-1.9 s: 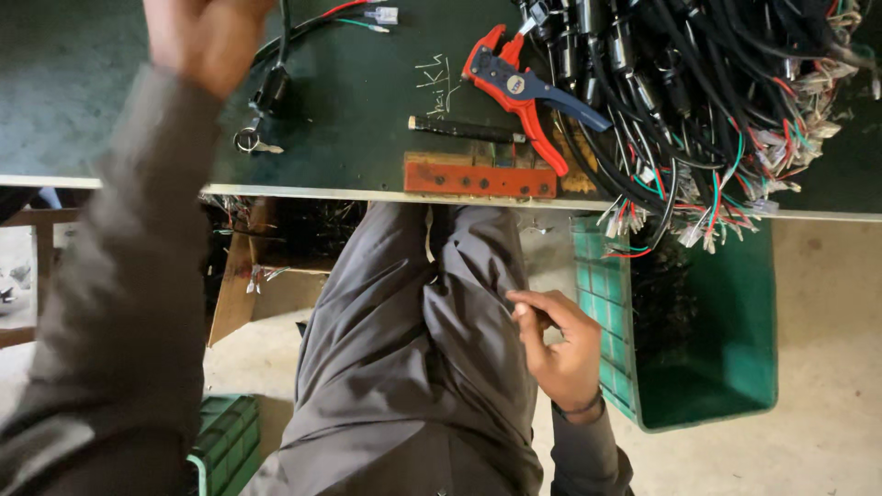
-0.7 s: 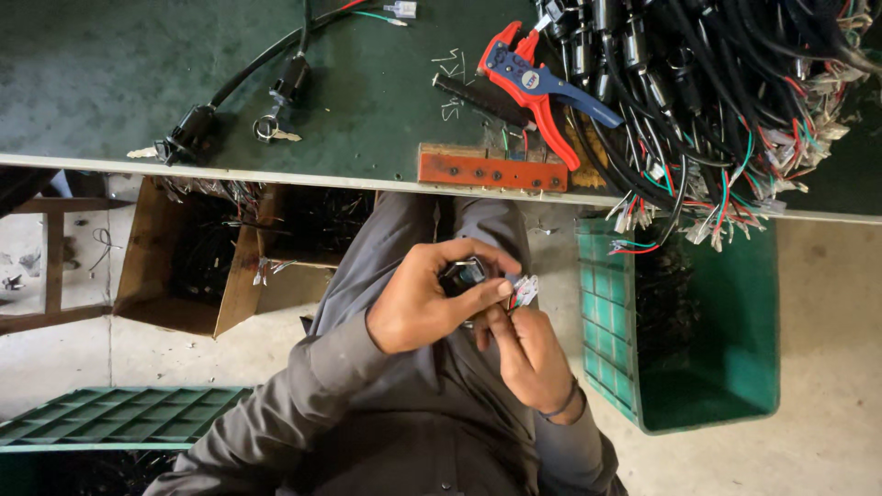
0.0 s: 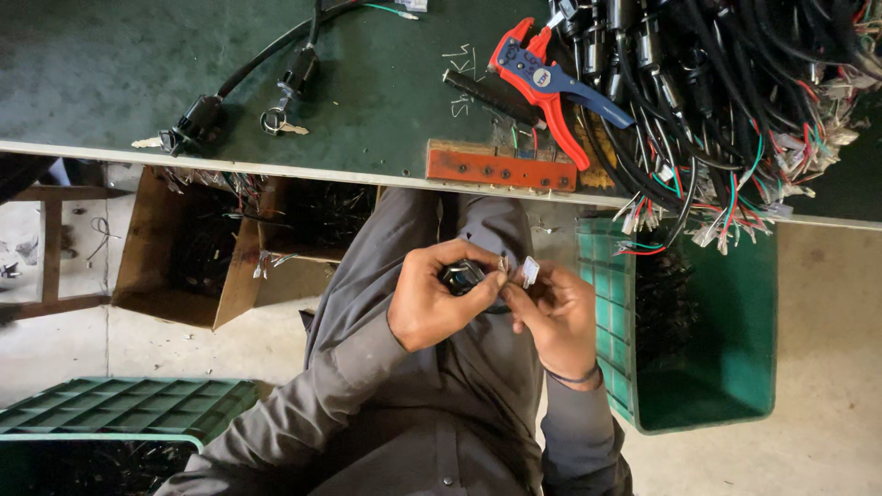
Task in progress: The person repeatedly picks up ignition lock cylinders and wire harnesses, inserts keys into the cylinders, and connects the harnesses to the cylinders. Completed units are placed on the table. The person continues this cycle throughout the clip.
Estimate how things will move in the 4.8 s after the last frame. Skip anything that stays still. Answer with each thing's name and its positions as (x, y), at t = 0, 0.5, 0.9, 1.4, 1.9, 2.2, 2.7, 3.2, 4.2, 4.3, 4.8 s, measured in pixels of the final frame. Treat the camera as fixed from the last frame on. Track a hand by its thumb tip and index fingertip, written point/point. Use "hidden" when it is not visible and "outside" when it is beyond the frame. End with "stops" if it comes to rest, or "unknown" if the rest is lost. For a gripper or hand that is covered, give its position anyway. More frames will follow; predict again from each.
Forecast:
black ignition lock with wire harness and keys: (466, 280) (461, 262) (464, 224) (465, 219) (467, 222) (472, 220) (472, 221) (470, 217) stops
left hand: (499, 277)/(499, 268) (489, 254)/(486, 249) (488, 213)/(489, 209) (487, 207)/(488, 203) (497, 204)/(495, 206) (504, 209)/(503, 215) stops
right hand: (510, 288)/(514, 277) (515, 260)/(522, 256) (510, 218)/(517, 220) (509, 215)/(515, 216) (523, 205)/(527, 198) (529, 212)/(535, 211) (531, 203)/(539, 207) (513, 210)/(534, 223) (515, 204)/(531, 214) (515, 204)/(530, 215) (526, 197)/(535, 197)

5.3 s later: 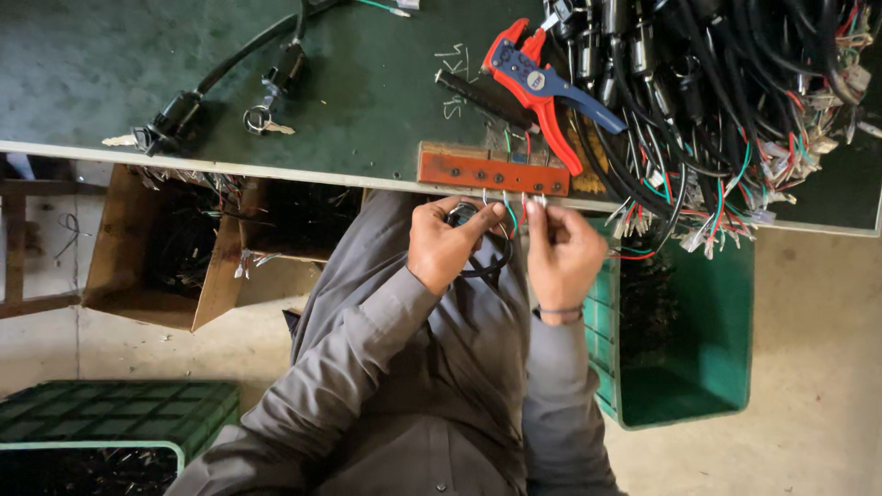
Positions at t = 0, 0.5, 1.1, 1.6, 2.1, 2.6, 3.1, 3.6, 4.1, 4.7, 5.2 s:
black ignition lock with wire harness and keys: (467, 220) (465, 220) (488, 254) (498, 300) (499, 303) (487, 286) (501, 296) (516, 310) hidden hidden hidden
black ignition lock with wire harness and keys: (287, 65) (287, 65) (287, 65) (287, 65) (287, 65) (287, 65) (287, 65) (287, 65) (287, 65) (333, 141) (473, 268)
left hand: (499, 209)/(497, 219) (494, 207)/(492, 213) (491, 275)/(499, 228) (498, 332)/(524, 301) (488, 321)/(525, 299) (481, 311)/(506, 281) (496, 320)/(521, 282) (517, 341)/(534, 296) (457, 341)/(408, 337) (397, 171)/(386, 153) (485, 272)/(483, 242)
right hand: (535, 206)/(537, 213) (512, 221)/(508, 223) (506, 212)/(493, 217) (537, 303)/(523, 299) (518, 319)/(506, 304) (587, 323)/(582, 306) (556, 311)/(564, 308) (591, 300)/(564, 284) outside (644, 206)/(638, 192) (533, 292)/(512, 286)

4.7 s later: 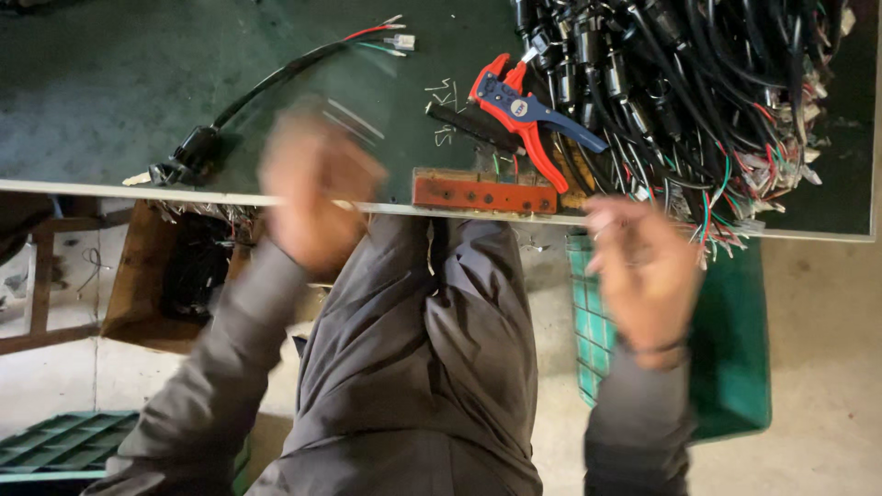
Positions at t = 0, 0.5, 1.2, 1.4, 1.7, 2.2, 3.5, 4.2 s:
black ignition lock with wire harness and keys: (328, 163) (461, 280) (451, 300) (451, 300) (466, 330) (458, 267) (467, 273) (470, 270)
left hand: (383, 186)/(372, 170) (465, 276)/(464, 250) (494, 305)/(494, 287) (500, 309)/(490, 298) (512, 352)/(511, 338) (473, 230)/(473, 233) (491, 234)/(488, 249) (487, 229)/(485, 248)
right hand: (608, 210)/(602, 198) (516, 298)/(496, 294) (512, 313)/(517, 301) (512, 319)/(514, 304) (516, 365)/(525, 351) (492, 234)/(502, 234) (508, 229)/(519, 234) (526, 231)/(519, 239)

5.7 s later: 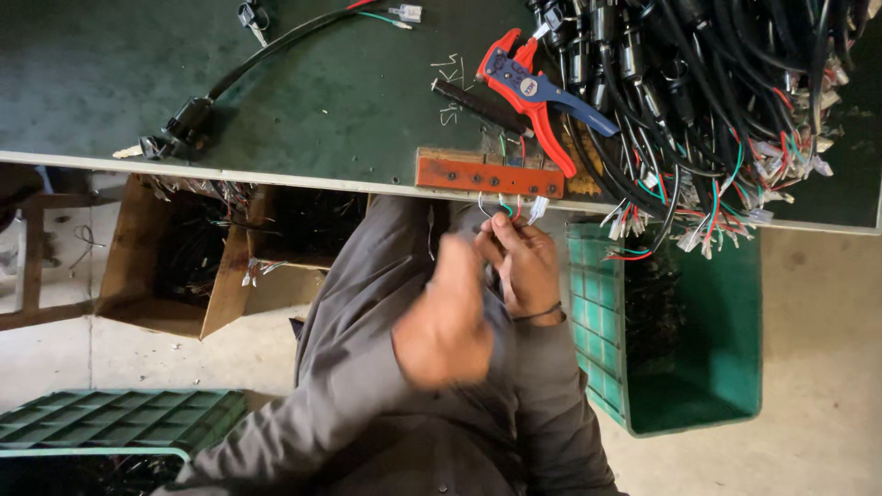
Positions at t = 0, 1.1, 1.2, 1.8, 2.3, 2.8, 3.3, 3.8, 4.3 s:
black ignition lock with wire harness and keys: (492, 269) (487, 316) (477, 311) (479, 306) (490, 333) (478, 343) (484, 339) (497, 335) (519, 335)
left hand: (488, 307)/(490, 248) (496, 346)/(509, 310) (497, 339)/(511, 302) (490, 328)/(519, 290) (476, 352)/(509, 322) (468, 356)/(488, 342) (469, 357)/(488, 341) (481, 355)/(511, 331) (504, 357)/(538, 324)
right hand: (501, 220)/(493, 225) (548, 319)/(536, 307) (655, 316)/(622, 304) (522, 332)/(550, 333) (501, 353)/(533, 354) (493, 363)/(524, 370) (493, 360)/(521, 369) (516, 352)/(524, 352) (573, 322)/(534, 341)

